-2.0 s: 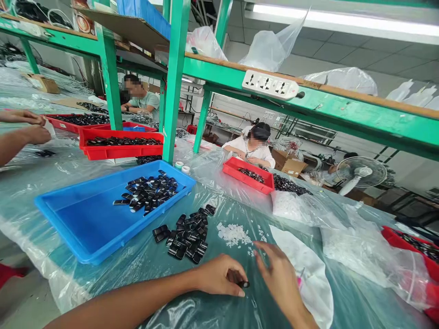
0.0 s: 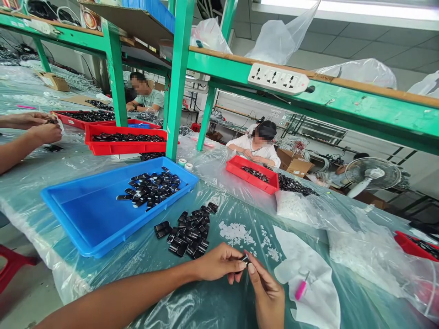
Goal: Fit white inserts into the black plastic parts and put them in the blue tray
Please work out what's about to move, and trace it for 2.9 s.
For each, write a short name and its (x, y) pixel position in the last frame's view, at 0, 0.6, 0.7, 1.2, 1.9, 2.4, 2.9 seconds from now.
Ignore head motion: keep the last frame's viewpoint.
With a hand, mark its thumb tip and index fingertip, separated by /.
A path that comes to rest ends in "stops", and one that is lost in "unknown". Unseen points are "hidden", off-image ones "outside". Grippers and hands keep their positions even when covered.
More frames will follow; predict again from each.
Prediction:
black plastic part: (244, 260) (243, 251) (242, 252) (245, 257) (245, 261) (244, 258) (243, 258)
left hand: (249, 265)/(241, 281) (247, 256)/(242, 269) (247, 257)/(243, 269) (248, 264)/(250, 270) (250, 270)/(249, 276) stops
right hand: (250, 266)/(247, 254) (256, 259)/(251, 249) (255, 259)/(250, 251) (256, 255)/(251, 257) (254, 259)/(252, 251) (251, 261)/(249, 251) (249, 262)/(247, 252)

